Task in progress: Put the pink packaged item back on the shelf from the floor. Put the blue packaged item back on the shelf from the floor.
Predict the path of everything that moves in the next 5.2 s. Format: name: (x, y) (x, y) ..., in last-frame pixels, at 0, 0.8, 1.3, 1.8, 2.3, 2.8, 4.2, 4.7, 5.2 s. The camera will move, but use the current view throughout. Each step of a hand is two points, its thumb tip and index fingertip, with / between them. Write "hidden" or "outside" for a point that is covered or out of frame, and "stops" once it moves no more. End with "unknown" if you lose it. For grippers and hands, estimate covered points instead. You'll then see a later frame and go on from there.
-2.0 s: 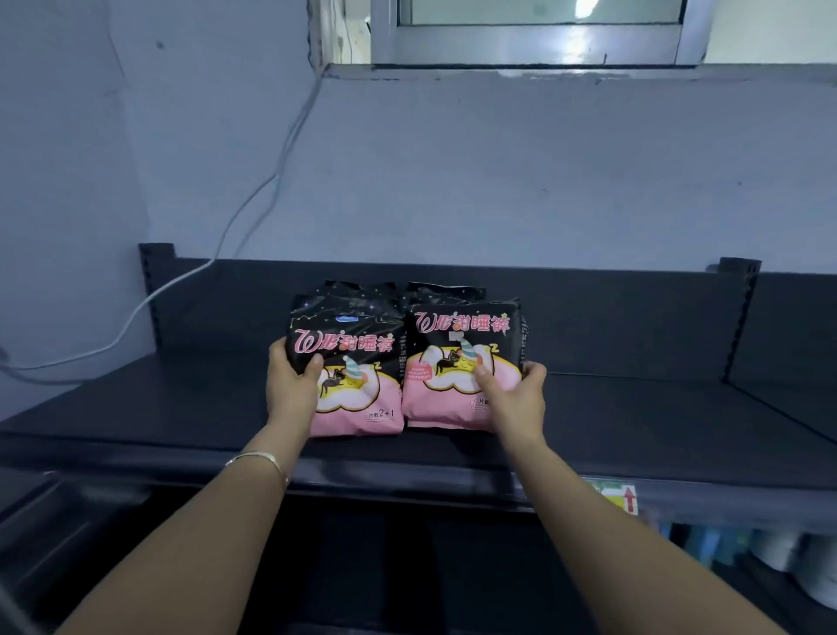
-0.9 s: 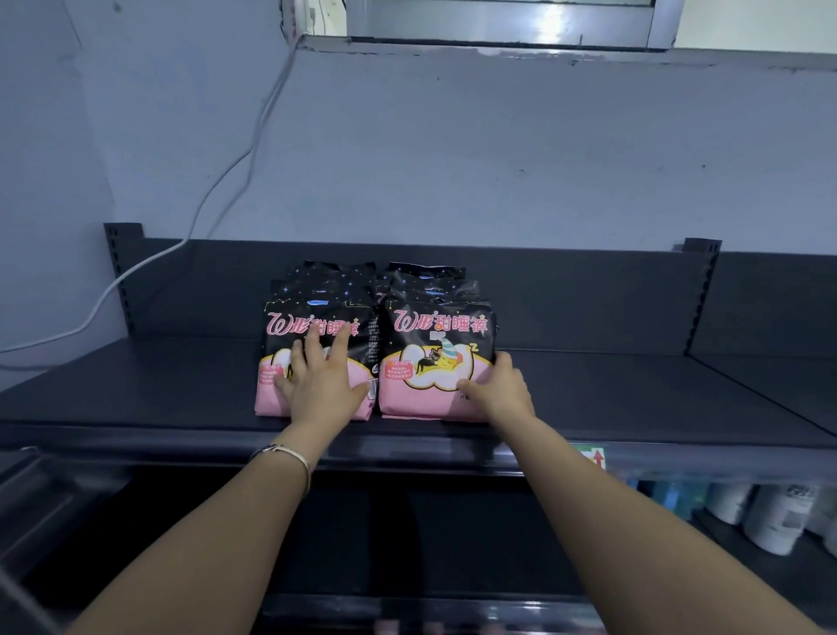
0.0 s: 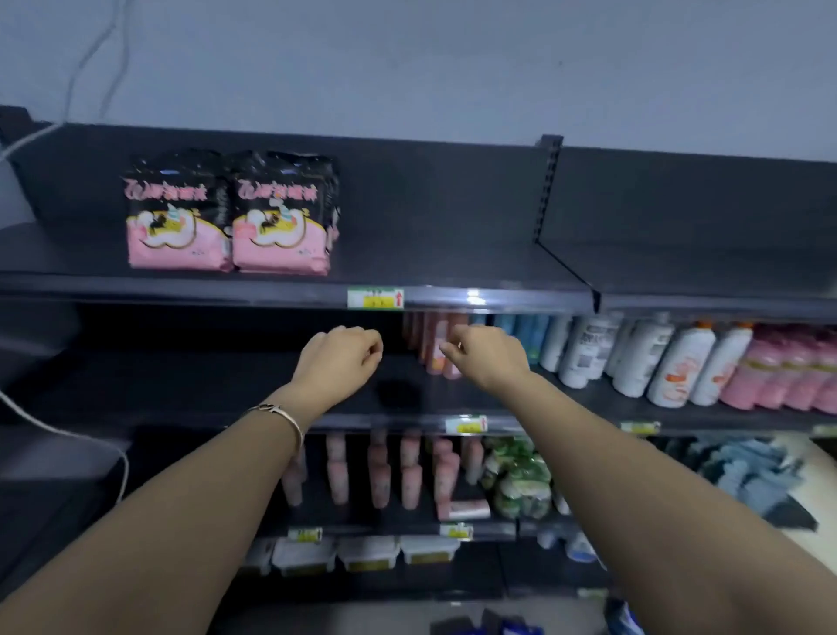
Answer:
dark blue butterfly-print pack: hidden outside outside outside outside outside outside outside (631, 455)
dark blue butterfly-print pack: hidden outside outside outside outside outside outside outside (788, 486)
left hand: (378, 342)/(380, 345) (548, 522)/(548, 508) outside/(659, 633) outside outside outside outside outside/(698, 633) (697, 422)/(717, 374)
right hand: (444, 338)/(457, 347) (627, 532)/(624, 519) (723, 632)/(707, 613) outside outside outside outside outside/(797, 610) (788, 482)/(783, 394)

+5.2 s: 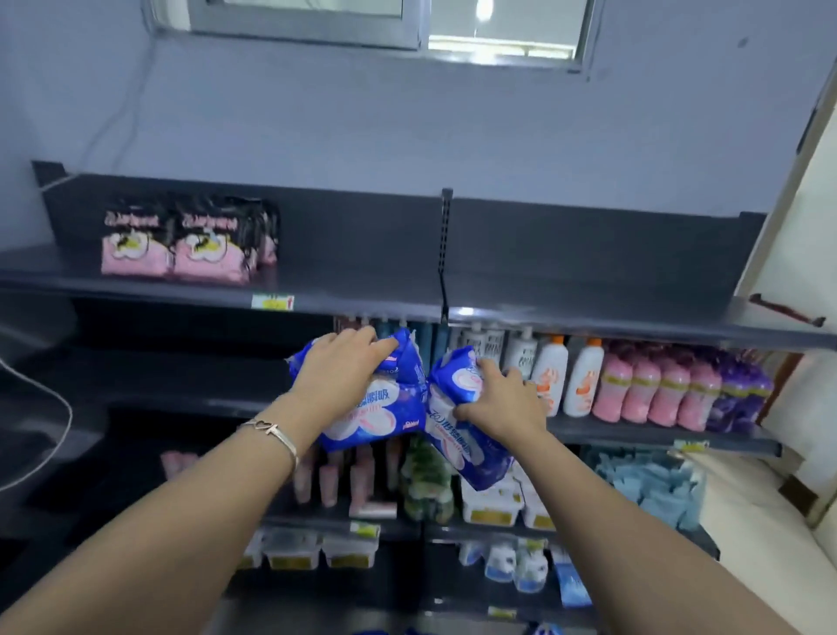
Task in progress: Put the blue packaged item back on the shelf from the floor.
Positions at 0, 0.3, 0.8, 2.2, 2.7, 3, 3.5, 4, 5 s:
dark blue butterfly-print pack: (364, 393) (367, 275) (345, 228) (350, 250) (354, 251) (351, 249) stops
dark blue butterfly-print pack: (467, 419) (453, 296) (413, 240) (397, 248) (401, 251) stops
left hand: (367, 356)/(393, 330) (365, 246)/(386, 221) (350, 217)/(363, 191) (367, 238)/(366, 223) (369, 231)/(370, 223) (363, 231)/(369, 219) (347, 233)/(367, 220) (371, 237)/(377, 236) (374, 359)/(372, 357)
right hand: (452, 410)/(478, 359) (449, 291)/(468, 249) (409, 238)/(422, 206) (399, 239)/(400, 222) (408, 241)/(411, 228) (413, 237)/(415, 224) (422, 243)/(424, 231) (417, 235)/(423, 231) (413, 359)/(417, 358)

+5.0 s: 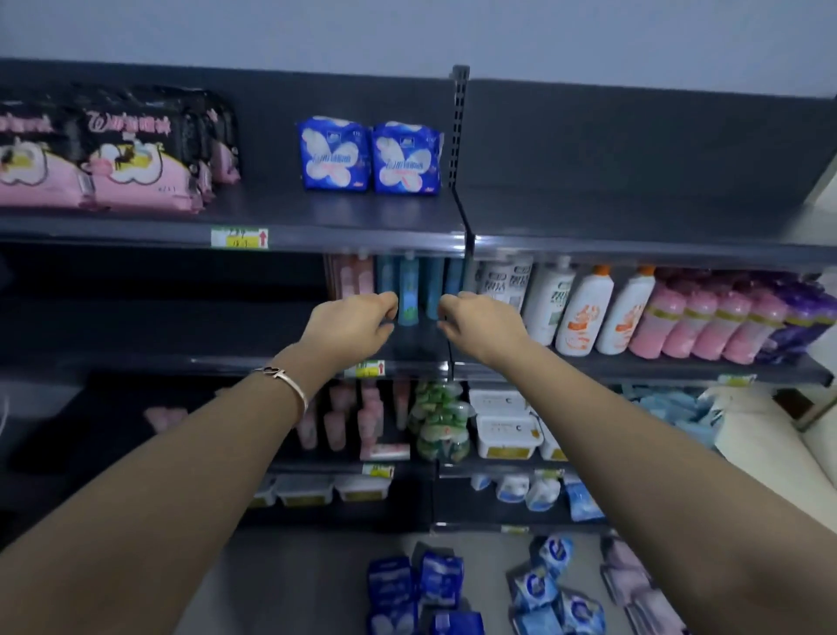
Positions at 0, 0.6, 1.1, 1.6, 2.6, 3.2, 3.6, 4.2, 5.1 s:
dark blue butterfly-print pack: hidden outside outside outside outside outside outside outside (479, 619)
left hand: (389, 317)/(385, 313) (394, 495)/(391, 479) (491, 567)/(486, 547) outside/(471, 626) outside outside outside outside outside/(397, 563)
right hand: (440, 313)/(444, 309) (449, 482)/(449, 463) (546, 545)/(533, 524) (515, 634)/(507, 619) outside outside outside outside (462, 618)/(465, 546)

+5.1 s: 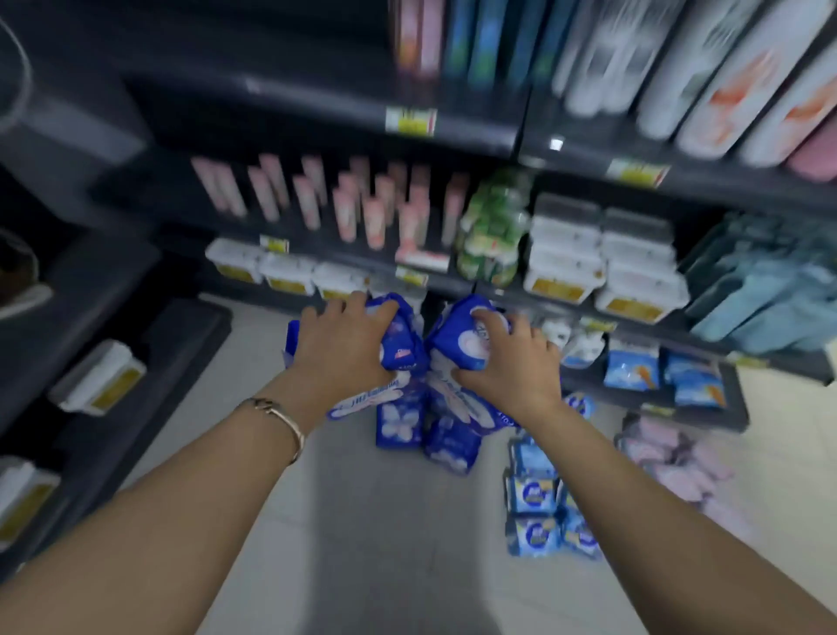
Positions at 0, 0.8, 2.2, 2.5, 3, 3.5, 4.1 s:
dark blue butterfly-print pack: (356, 356) outside outside outside outside outside outside
dark blue butterfly-print pack: (471, 364) outside outside outside outside outside outside
left hand: (398, 367)/(395, 296) outside outside outside outside outside outside
right hand: (453, 365)/(477, 306) outside outside outside outside outside outside

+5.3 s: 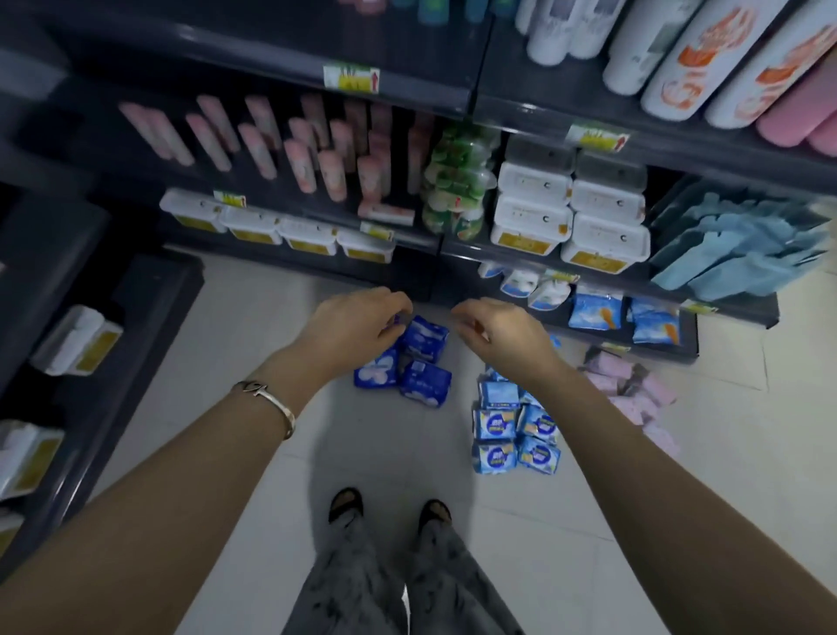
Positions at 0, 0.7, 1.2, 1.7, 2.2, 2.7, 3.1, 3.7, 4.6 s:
dark blue butterfly-print pack: (377, 371) (377, 371) (375, 366) (375, 368) (361, 394) (325, 329) (236, 172) outside outside
dark blue butterfly-print pack: (425, 382) (425, 382) (421, 378) (423, 380) (420, 393) (405, 342) (376, 192) outside outside
left hand: (404, 316)/(411, 301) (374, 364)/(378, 355) (385, 381)/(388, 355) (390, 383)/(395, 348) (378, 401)/(379, 367) (351, 336)/(353, 294) (286, 190)/(283, 99) outside outside
right hand: (456, 319)/(451, 308) (406, 359)/(403, 354) (404, 384)/(410, 364) (402, 388)/(407, 361) (401, 399)/(406, 370) (384, 345)/(393, 307) (337, 203)/(351, 125) outside outside

